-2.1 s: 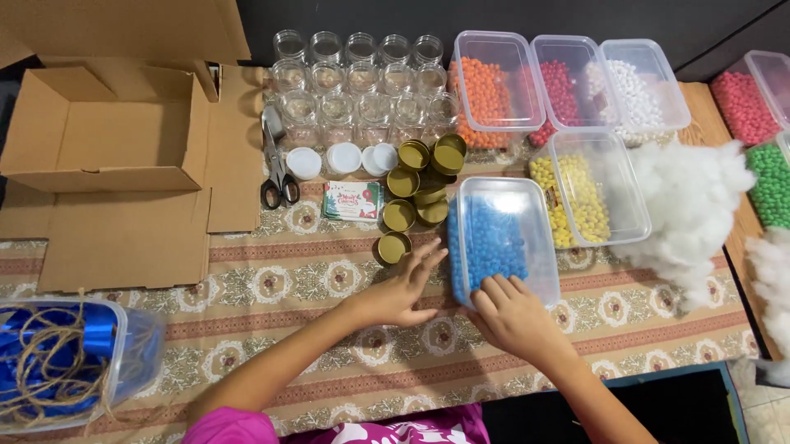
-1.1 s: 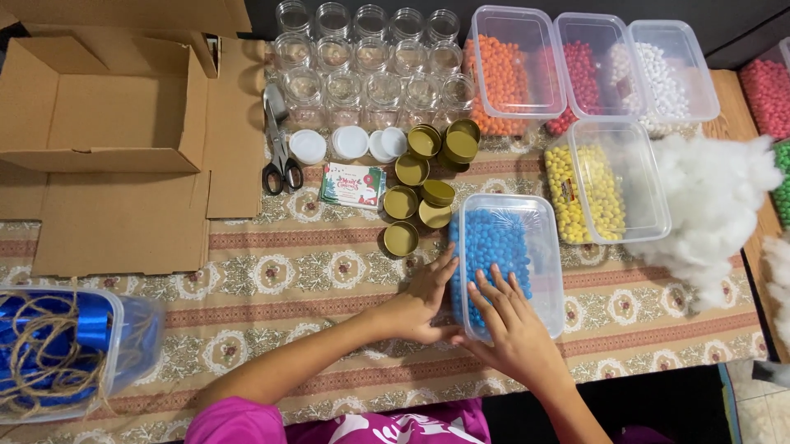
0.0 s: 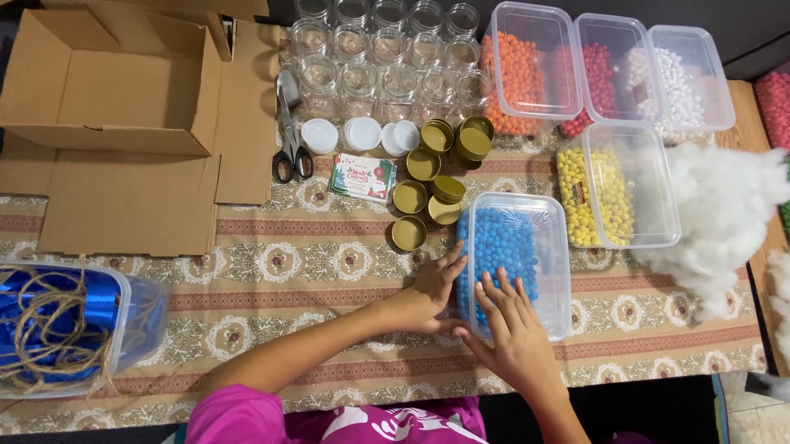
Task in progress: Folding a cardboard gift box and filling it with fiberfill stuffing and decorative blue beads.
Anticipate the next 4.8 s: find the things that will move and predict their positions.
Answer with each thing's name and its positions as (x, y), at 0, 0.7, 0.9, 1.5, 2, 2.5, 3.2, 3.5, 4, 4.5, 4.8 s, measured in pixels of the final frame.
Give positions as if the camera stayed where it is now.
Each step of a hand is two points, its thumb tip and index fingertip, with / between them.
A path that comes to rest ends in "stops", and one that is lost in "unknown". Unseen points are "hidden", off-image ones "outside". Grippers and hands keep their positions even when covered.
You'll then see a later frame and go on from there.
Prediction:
clear lidded tub of blue beads: (515, 266) (515, 266) (515, 266) (515, 266) (518, 262) (536, 210) (543, 203) stops
open brown cardboard gift box: (111, 70) (111, 70) (111, 70) (111, 70) (111, 70) (111, 70) (111, 70) (98, 60) (112, 94) (192, 169) (225, 185)
left hand: (465, 333)/(464, 259) (467, 332)/(463, 259) (467, 332)/(464, 259) (465, 333)/(463, 258) (468, 328)/(469, 259) (428, 279)/(447, 246) (261, 337)/(254, 312) (255, 339)/(249, 316) (259, 338)/(255, 314) (223, 340)/(166, 308) (210, 337)/(170, 308)
right hand: (456, 330)/(474, 287) (455, 332)/(474, 288) (455, 332)/(474, 288) (455, 332)/(473, 288) (465, 328)/(481, 283) (488, 266)/(504, 230) (249, 117)/(228, 92) (205, 95)/(174, 49) (224, 131)/(214, 116) (306, 185)/(292, 179) (336, 199)/(319, 184)

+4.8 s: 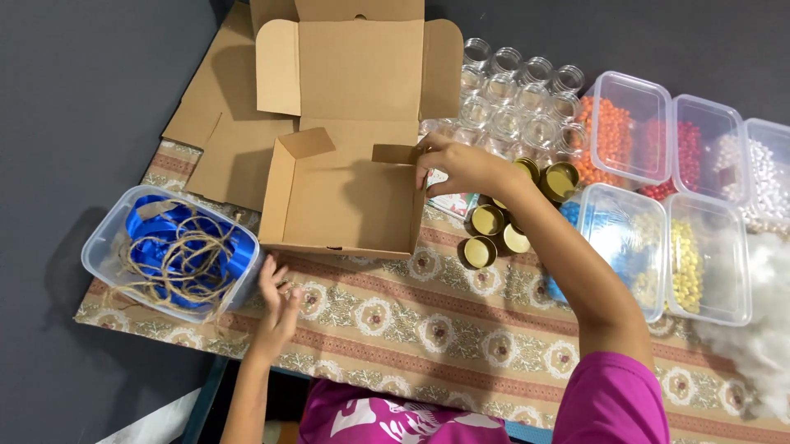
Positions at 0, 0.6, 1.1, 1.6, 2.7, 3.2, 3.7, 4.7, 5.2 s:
open brown cardboard gift box: (348, 166) (375, 259) (389, 279) (422, 263) (438, 276) stops
tuft of white fiberfill: hidden hidden hidden hidden hidden hidden outside outside (739, 259)
left hand: (298, 289)/(271, 257) (293, 250)/(296, 227) (317, 228)/(294, 210) (360, 192)/(342, 175) (376, 226)/(373, 213) (364, 228)/(385, 230) (365, 230)/(381, 229) (369, 231)/(382, 225) (383, 248)/(392, 232)
right hand: (431, 200)/(419, 185) (466, 282)/(453, 273) (480, 306)/(472, 302) (505, 308)/(499, 297) (521, 320)/(513, 303) outside outside outside (745, 283)/(773, 282)

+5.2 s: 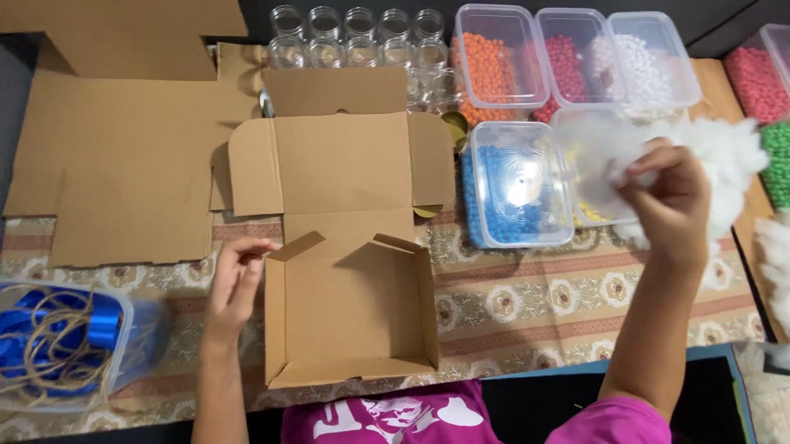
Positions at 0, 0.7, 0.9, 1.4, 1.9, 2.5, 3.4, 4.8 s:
tuft of white fiberfill: (607, 160) (334, 271) (337, 257) (350, 262) (346, 254) (341, 251) (340, 243) (341, 270)
left hand: (260, 263)/(269, 242) (319, 285)/(308, 244) (326, 285)/(299, 233) (347, 277)/(332, 261) (349, 283)/(331, 221) (325, 256)/(327, 232) (333, 279)/(322, 217) (325, 270)/(322, 227)
right hand: (619, 181)/(639, 172) (367, 269)/(371, 265) (370, 256)/(373, 251) (358, 259)/(369, 249) (358, 253)/(373, 242) (361, 278)/(375, 238) (372, 249)/(386, 223) (363, 235)/(352, 224)

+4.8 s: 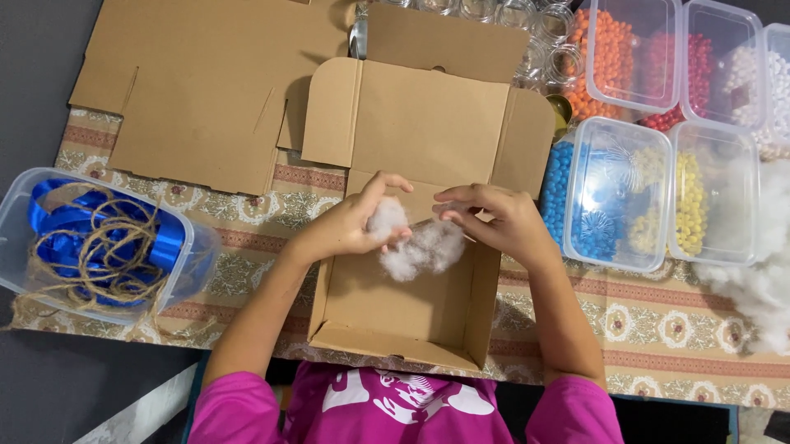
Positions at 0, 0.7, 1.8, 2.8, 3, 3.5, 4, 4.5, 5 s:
tuft of white fiberfill: (415, 242) (411, 228) (410, 239) (377, 308) (372, 310) (359, 298) (343, 298) (342, 294) (359, 305)
left hand: (396, 238)/(403, 191) (386, 228)/(388, 209) (403, 241)/(407, 197) (344, 299)/(355, 288) (340, 303)/(353, 294) (345, 314)/(356, 309) (315, 279)/(324, 241) (312, 276)/(319, 239) (285, 253)/(295, 220)
right hand: (447, 211)/(439, 197) (442, 223)/(443, 206) (418, 273)/(407, 227) (383, 292)/(377, 280) (383, 302)/(375, 280) (398, 323)/(382, 317) (375, 325)/(354, 319) (362, 327)/(348, 321) outside

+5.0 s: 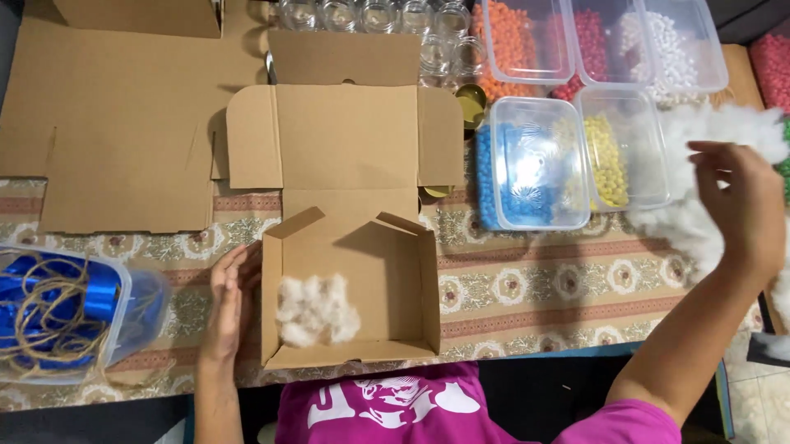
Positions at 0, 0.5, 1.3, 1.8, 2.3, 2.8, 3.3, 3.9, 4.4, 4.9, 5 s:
tuft of white fiberfill: hidden (717, 163) (779, 102) (703, 74) (374, 267) (341, 274) (318, 284) (312, 277) (312, 272) (315, 282) (315, 282)
left hand: (231, 281)/(239, 249) (238, 279)/(245, 247) (208, 275)/(216, 245) (273, 269)/(280, 230) (356, 256)/(355, 237) (320, 254)/(321, 249) (306, 284)/(320, 254) (314, 335)/(308, 301) (302, 321)/(327, 279) (294, 301)/(312, 263) (283, 295)/(295, 253)
right hand: (709, 161)/(691, 146) (701, 172)/(735, 152) (773, 95)/(779, 98) (692, 82)/(704, 71) (386, 257)/(389, 247) (364, 259)/(364, 250) (341, 270)/(333, 268) (342, 281)/(333, 264) (415, 265)/(386, 238) (739, 149)/(741, 137) (738, 165)/(739, 151)

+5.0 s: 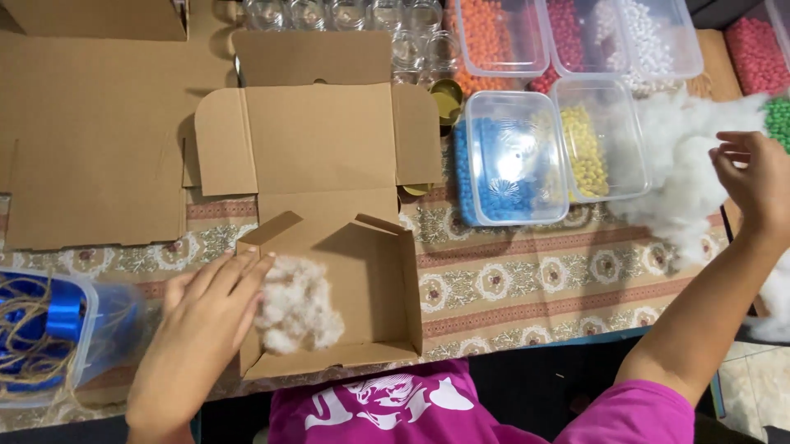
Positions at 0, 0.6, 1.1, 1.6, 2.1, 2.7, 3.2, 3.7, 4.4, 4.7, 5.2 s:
tuft of white fiberfill: hidden (717, 143) (787, 93) (366, 234) (317, 255) (312, 265) (311, 248) (319, 263) (318, 268) (304, 254) (304, 262)
left hand: (258, 301)/(268, 258) (265, 307)/(274, 267) (269, 300)/(279, 263) (277, 264)/(281, 239) (287, 269)/(304, 259) (293, 260)/(302, 252) (283, 245)/(282, 227) (292, 276)/(303, 250) (283, 262)/(279, 267) (279, 256)/(278, 247) (258, 271)/(271, 260)
right hand: (717, 151)/(718, 137) (694, 148)/(712, 150) outside/(779, 84) (381, 229)/(373, 216) (346, 243)/(345, 235) (341, 250)/(341, 240) (337, 252)/(332, 220) (333, 276)/(328, 243) (317, 247)/(317, 242) (311, 281)/(292, 224) (322, 258)/(307, 243)

